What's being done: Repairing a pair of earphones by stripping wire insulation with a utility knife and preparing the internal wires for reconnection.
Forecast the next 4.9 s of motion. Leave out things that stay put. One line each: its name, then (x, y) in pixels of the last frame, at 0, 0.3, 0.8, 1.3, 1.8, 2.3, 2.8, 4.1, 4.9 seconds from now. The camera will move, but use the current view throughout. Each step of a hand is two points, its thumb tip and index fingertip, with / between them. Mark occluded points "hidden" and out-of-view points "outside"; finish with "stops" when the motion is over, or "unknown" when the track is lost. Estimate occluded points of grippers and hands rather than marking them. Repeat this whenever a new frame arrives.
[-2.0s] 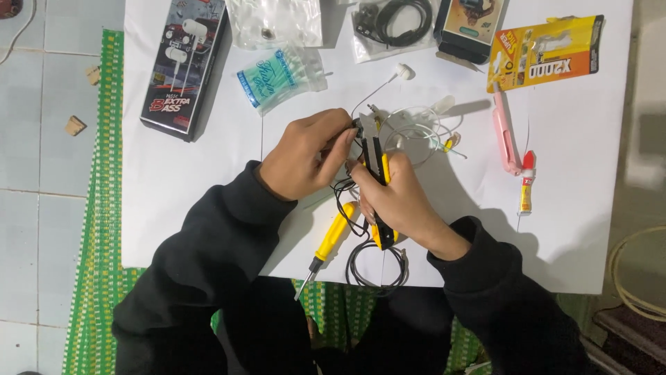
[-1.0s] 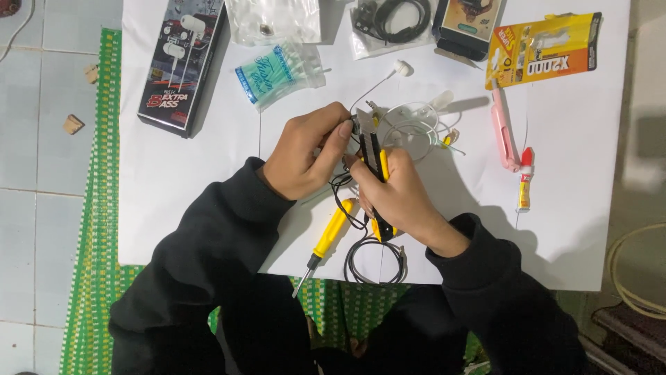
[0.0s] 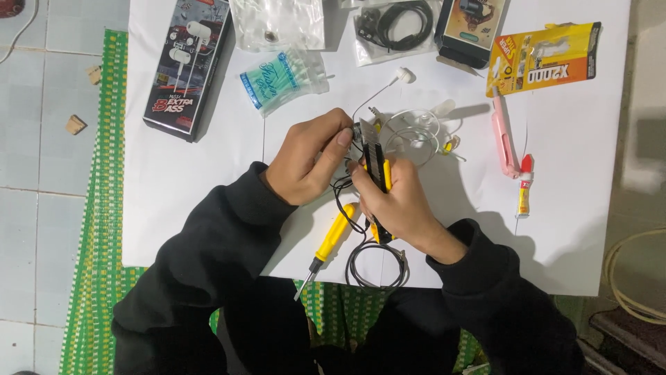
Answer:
left hand: (343, 126)/(355, 143) (345, 130)/(356, 145) (348, 133)/(355, 150) (352, 142)/(358, 152) (348, 134)/(355, 146) (344, 128)/(351, 146) (345, 133)/(354, 152) stops
right hand: (353, 173)/(360, 193) (351, 176)/(361, 197) (353, 177)/(364, 201) (355, 176)/(371, 207) (350, 176)/(369, 208) (354, 170)/(369, 206) (353, 172)/(367, 205) (352, 182)/(370, 214) (349, 180)/(371, 217)

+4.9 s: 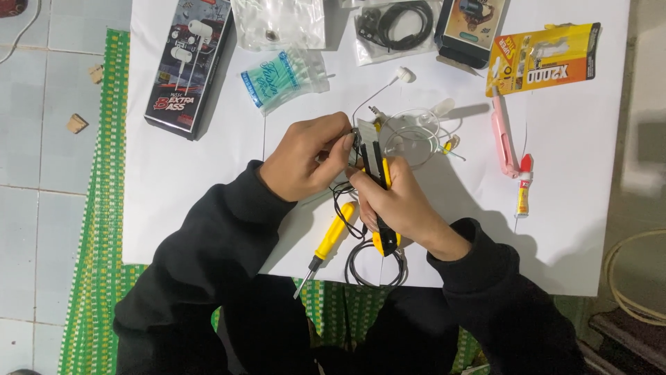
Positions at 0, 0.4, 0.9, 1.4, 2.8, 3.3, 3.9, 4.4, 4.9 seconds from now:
left hand: (346, 134)/(348, 149) (344, 134)/(348, 149) (342, 128)/(347, 146) (344, 128)/(347, 145) (346, 131)/(347, 146) (344, 128)/(347, 145) (349, 139)/(350, 153) (342, 123)/(351, 141) (337, 115)/(351, 132)

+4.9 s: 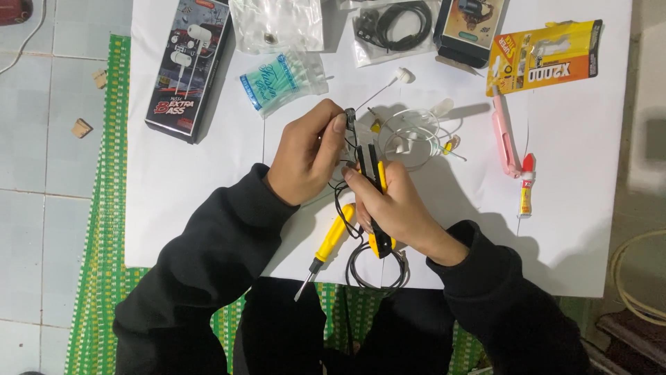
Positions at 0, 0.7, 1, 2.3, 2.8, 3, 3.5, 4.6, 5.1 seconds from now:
left hand: (335, 117)/(349, 134) (336, 117)/(356, 136) (339, 121)/(359, 138) (349, 132)/(360, 139) (349, 132)/(360, 140) (349, 133)/(360, 139) (349, 136)/(354, 144) (346, 132)/(352, 140) (348, 137)/(350, 148)
right hand: (346, 175)/(363, 212) (352, 167)/(359, 193) (350, 169)/(356, 193) (347, 172)/(364, 208) (350, 175)/(366, 209) (351, 177)/(370, 213) (348, 180)/(368, 215) (348, 172)/(371, 212) (351, 177)/(374, 215)

